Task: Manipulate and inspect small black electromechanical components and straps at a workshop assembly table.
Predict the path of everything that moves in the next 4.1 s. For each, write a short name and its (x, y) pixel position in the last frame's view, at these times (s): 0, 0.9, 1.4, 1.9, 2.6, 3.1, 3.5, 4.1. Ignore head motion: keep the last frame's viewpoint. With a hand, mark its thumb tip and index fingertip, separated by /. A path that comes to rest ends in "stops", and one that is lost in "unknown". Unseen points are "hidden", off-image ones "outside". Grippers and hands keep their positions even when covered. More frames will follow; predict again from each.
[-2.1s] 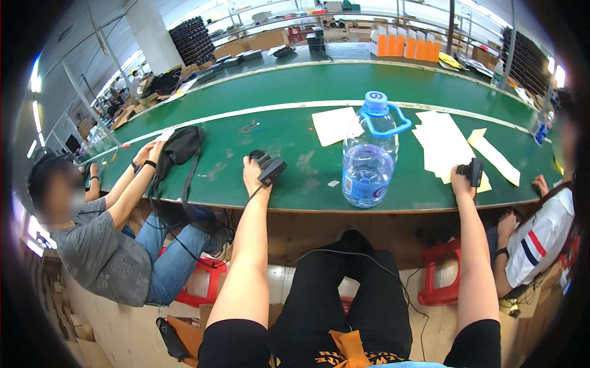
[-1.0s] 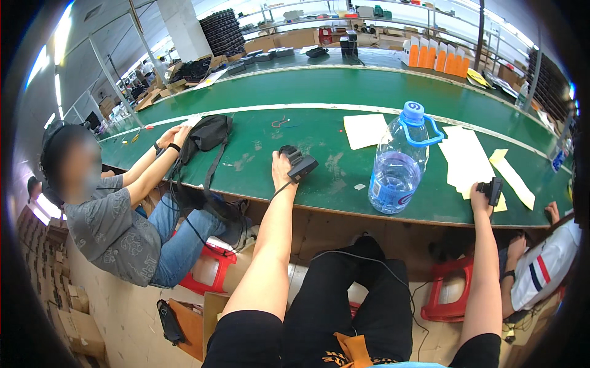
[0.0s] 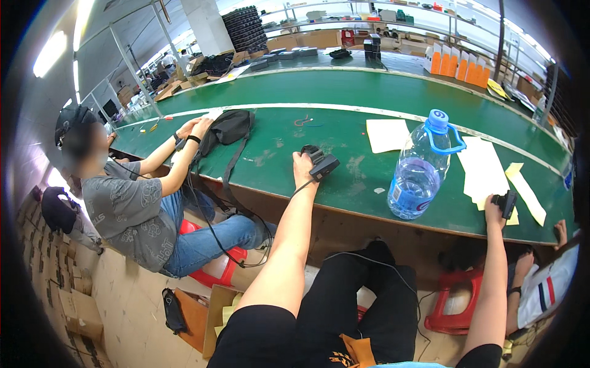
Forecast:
left hand: (308, 155)/(307, 154) (316, 161)/(309, 157) stops

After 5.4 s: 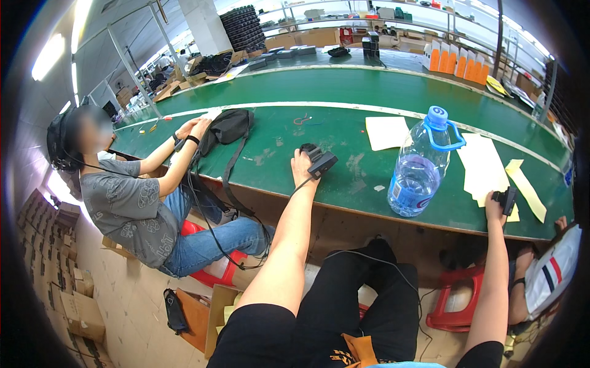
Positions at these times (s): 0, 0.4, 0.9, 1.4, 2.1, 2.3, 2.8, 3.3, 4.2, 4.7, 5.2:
left hand: (316, 163)/(308, 155) (316, 163)/(309, 156) (316, 161)/(310, 156) (319, 161)/(311, 154) (315, 164)/(308, 156) (317, 164)/(310, 155) (316, 162)/(310, 156) (319, 161)/(312, 154) (315, 162)/(310, 155) (316, 160)/(309, 155) (317, 159)/(312, 143)

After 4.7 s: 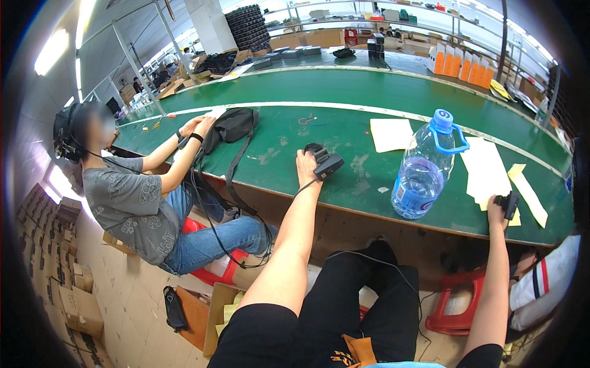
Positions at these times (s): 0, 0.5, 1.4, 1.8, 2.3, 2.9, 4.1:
left hand: (321, 161)/(313, 155) (322, 159)/(316, 143) (322, 160)/(316, 154) (320, 162)/(312, 155) (321, 162)/(316, 154) stops

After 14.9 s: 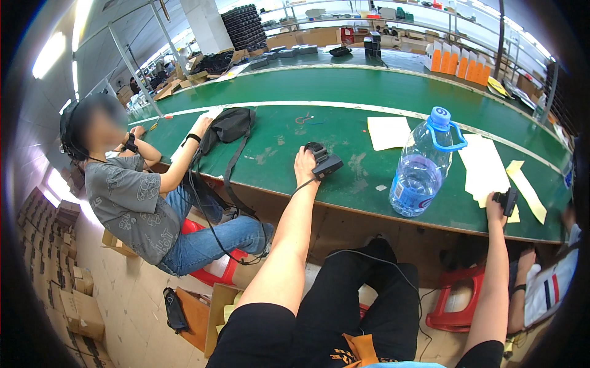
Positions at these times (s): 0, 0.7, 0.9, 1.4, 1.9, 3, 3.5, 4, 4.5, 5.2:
black wired device with strap: (324, 163) (324, 164) (323, 162) (321, 163) (298, 165) (365, 303) (360, 299) stops
black wired device with strap: (507, 201) (506, 201) (507, 201) (505, 201) (496, 201) (394, 280) stops
left hand: (318, 159)/(312, 152) (318, 161)/(310, 152) (320, 162)/(312, 152) (319, 162)/(312, 153) (317, 155)/(313, 154) (372, 296)/(375, 283) (370, 296)/(373, 284) (367, 292)/(368, 285) (367, 293)/(367, 288) (369, 295)/(373, 286)
right hand: (491, 193)/(499, 194) (491, 192)/(499, 195) (492, 193)/(500, 196) (489, 193)/(497, 196) (491, 190)/(492, 197) (374, 279)/(369, 284) (368, 282)/(367, 288) (369, 284)/(365, 284) stops

